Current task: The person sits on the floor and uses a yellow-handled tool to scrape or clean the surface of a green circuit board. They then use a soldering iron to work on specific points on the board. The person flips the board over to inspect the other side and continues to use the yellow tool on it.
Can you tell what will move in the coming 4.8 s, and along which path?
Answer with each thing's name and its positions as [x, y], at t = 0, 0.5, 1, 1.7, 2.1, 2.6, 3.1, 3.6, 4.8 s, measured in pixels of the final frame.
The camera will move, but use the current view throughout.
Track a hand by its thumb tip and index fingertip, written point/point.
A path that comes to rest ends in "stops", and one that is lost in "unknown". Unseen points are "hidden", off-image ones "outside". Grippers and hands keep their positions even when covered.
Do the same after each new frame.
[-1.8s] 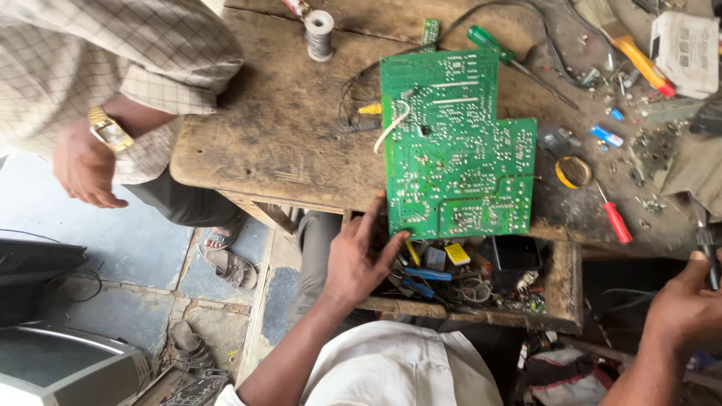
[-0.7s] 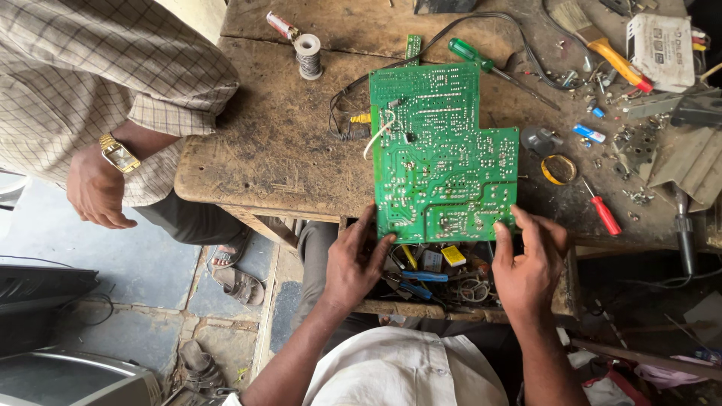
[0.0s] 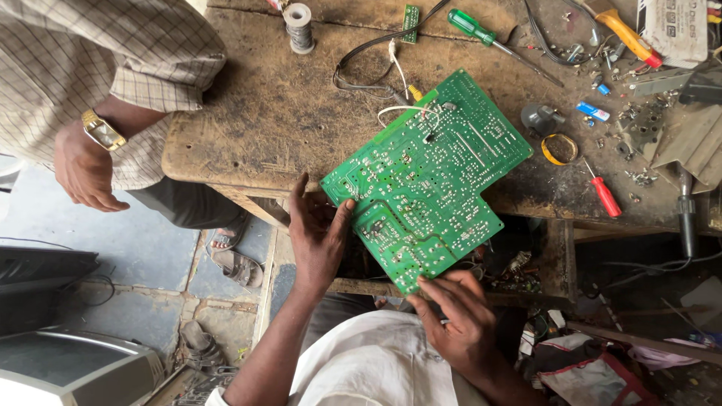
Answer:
green circuit board: [426, 183] [427, 180] [415, 184] [414, 184] [415, 184] [421, 182] [429, 174] [433, 177] [441, 172]
left hand: [349, 201]/[306, 170] [369, 221]/[318, 179] [375, 232]/[322, 192] [376, 233]/[324, 192] [375, 233]/[322, 194] [369, 234]/[319, 193] [348, 229]/[326, 208] [351, 230]/[344, 217] [364, 224]/[363, 220]
right hand: [411, 298]/[419, 276] [457, 241]/[469, 225] [427, 165]/[440, 141] [428, 139]/[435, 132] [435, 132]/[442, 124] [506, 196]/[536, 171] [478, 193]/[499, 161] [488, 181]/[496, 161] [386, 287]/[401, 247]

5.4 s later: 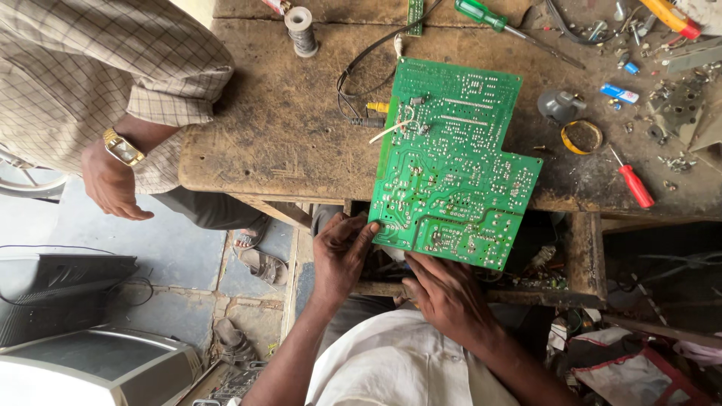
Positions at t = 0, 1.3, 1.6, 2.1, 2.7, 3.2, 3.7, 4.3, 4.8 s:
green circuit board: [451, 164] [451, 164] [449, 162] [429, 201] [429, 219] stops
yellow toothbrush: hidden [478, 322] [572, 285] [514, 285] [491, 297] [493, 297] [505, 328] [417, 282] [371, 262]
left hand: [376, 228]/[375, 219] [375, 230]/[371, 232] [379, 245]/[377, 245] [366, 282]/[362, 285] [371, 293]/[366, 295] [383, 298]/[374, 295] [390, 328]/[358, 297] [394, 330]/[402, 285] [368, 283]/[364, 255]
right hand: [406, 285]/[409, 255] [435, 306]/[456, 302] [546, 272]/[557, 270] [487, 280]/[510, 255] [486, 297]/[495, 258] [486, 293]/[509, 254] [518, 335]/[519, 317] [487, 312]/[491, 301] [711, 223]/outside

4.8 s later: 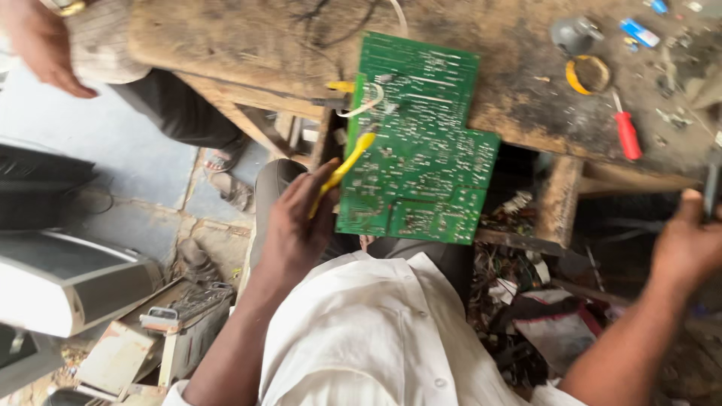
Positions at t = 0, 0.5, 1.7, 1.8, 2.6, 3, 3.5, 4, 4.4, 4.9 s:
yellow toothbrush: [342, 171] [314, 184] [325, 161] [328, 157] [351, 159] [350, 157] [342, 157] [365, 154] [371, 159] [388, 200]
soldering iron: [712, 183] hidden [468, 172] [469, 171] [468, 164] [471, 162] [465, 163] [465, 166] [464, 167] [534, 175]
left hand: [335, 193]/[334, 162] [306, 209]/[306, 180] [322, 194]/[317, 165] [325, 191]/[320, 163] [345, 193]/[338, 155] [344, 192]/[337, 157] [342, 200]/[324, 159] [350, 215]/[352, 158] [354, 218]/[360, 161] [362, 220]/[375, 185]
right hand: [685, 187]/[704, 189] [707, 239]/[700, 242] [510, 185]/[511, 177] [510, 184]/[512, 177] [507, 177]/[515, 163] [506, 173]/[515, 154] [500, 172]/[506, 157] [494, 175]/[500, 159] [491, 177]/[497, 162] [581, 202]/[570, 200]

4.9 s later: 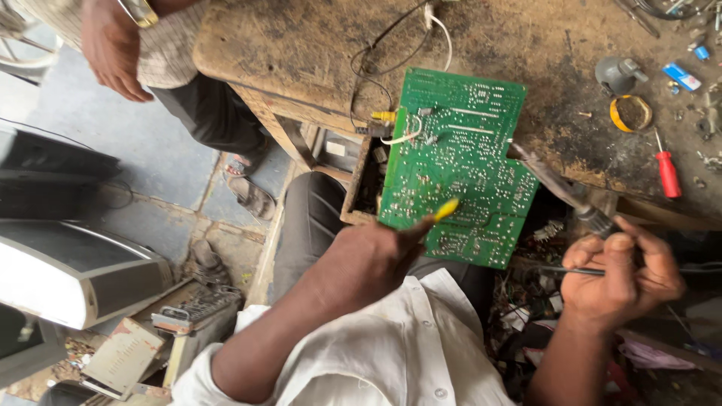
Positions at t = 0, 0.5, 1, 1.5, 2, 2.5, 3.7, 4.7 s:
yellow toothbrush: [429, 221] [393, 199] [384, 181] [395, 184] [412, 190] [432, 232] [383, 206] [386, 208]
soldering iron: [582, 209] [523, 217] [507, 217] [506, 217] [504, 218] [545, 218] [494, 242] [490, 241]
left hand: [401, 238]/[417, 205] [380, 235]/[384, 200] [378, 218]/[377, 187] [389, 221]/[388, 188] [400, 236]/[403, 189] [397, 251]/[408, 246] [382, 238]/[381, 214] [381, 239]/[381, 214]
right hand: [624, 238]/[612, 235] [550, 229]/[552, 223] [535, 231]/[540, 223] [527, 230]/[536, 219] [524, 233]/[534, 220] [573, 242]/[575, 237] [518, 255]/[524, 245] [507, 252]/[518, 241]

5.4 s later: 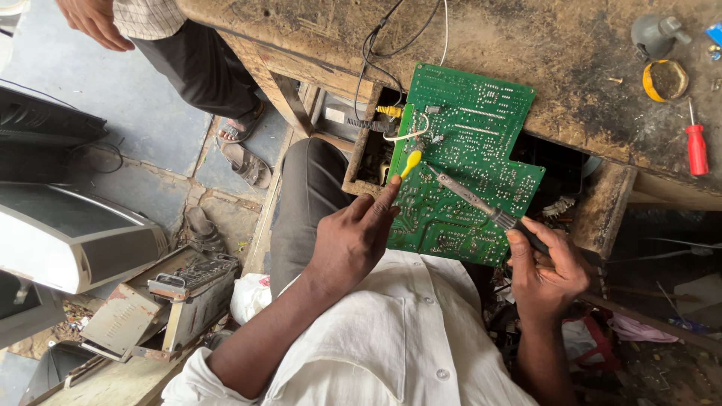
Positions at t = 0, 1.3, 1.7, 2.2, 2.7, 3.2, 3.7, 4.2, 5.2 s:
yellow toothbrush: [403, 176] [386, 181] [387, 170] [388, 169] [398, 178] [410, 177] [406, 181] [399, 207] [389, 165]
soldering iron: [498, 217] [498, 228] [497, 226] [498, 225] [498, 220] [496, 221] [560, 228] [507, 231] [495, 221]
left hand: [393, 217]/[397, 177] [375, 221]/[376, 195] [382, 206]/[388, 183] [384, 204]/[389, 181] [392, 215]/[389, 174] [394, 218]/[401, 172] [393, 227]/[407, 185] [389, 236]/[396, 206] [383, 198]/[388, 174]
right hand: [513, 230]/[526, 217] [520, 245]/[528, 234] [518, 243]/[526, 233] [517, 239]/[526, 230] [517, 233]/[528, 224] [512, 236]/[524, 223] [585, 256]/[587, 246] [530, 249]/[537, 238] [513, 235]/[525, 225]

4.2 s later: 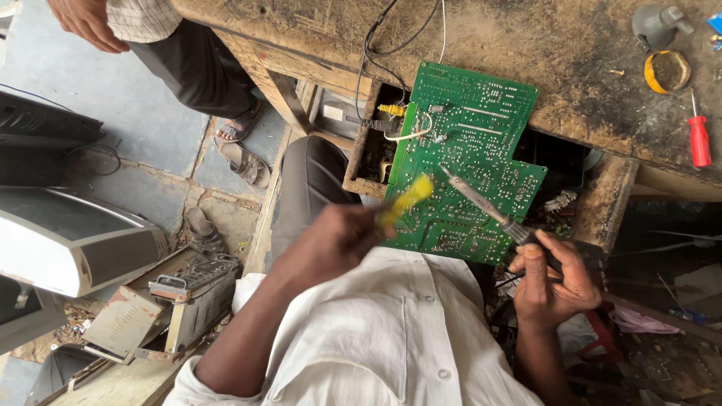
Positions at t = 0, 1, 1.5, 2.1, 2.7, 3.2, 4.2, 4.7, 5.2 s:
yellow toothbrush: [400, 204] [390, 162] [390, 163] [397, 172] [411, 173] [419, 208] [381, 166] [388, 159] [384, 157]
soldering iron: [510, 227] [497, 217] [496, 216] [495, 214] [492, 215] [576, 238] [506, 215] [516, 203] [522, 191]
left hand: [391, 234]/[398, 203] [385, 196]/[389, 172] [386, 198]/[389, 172] [393, 208]/[388, 167] [393, 218]/[399, 170] [407, 239]/[414, 208] [388, 208]/[377, 157] [394, 198]/[385, 143] [391, 196]/[384, 139]
right hand: [533, 244]/[540, 233] [516, 230]/[528, 220] [512, 229]/[526, 220] [510, 227]/[522, 216] [506, 227]/[517, 216] [596, 269]/[606, 262] [526, 231]/[534, 220] [535, 215]/[549, 205] [542, 200]/[556, 189]

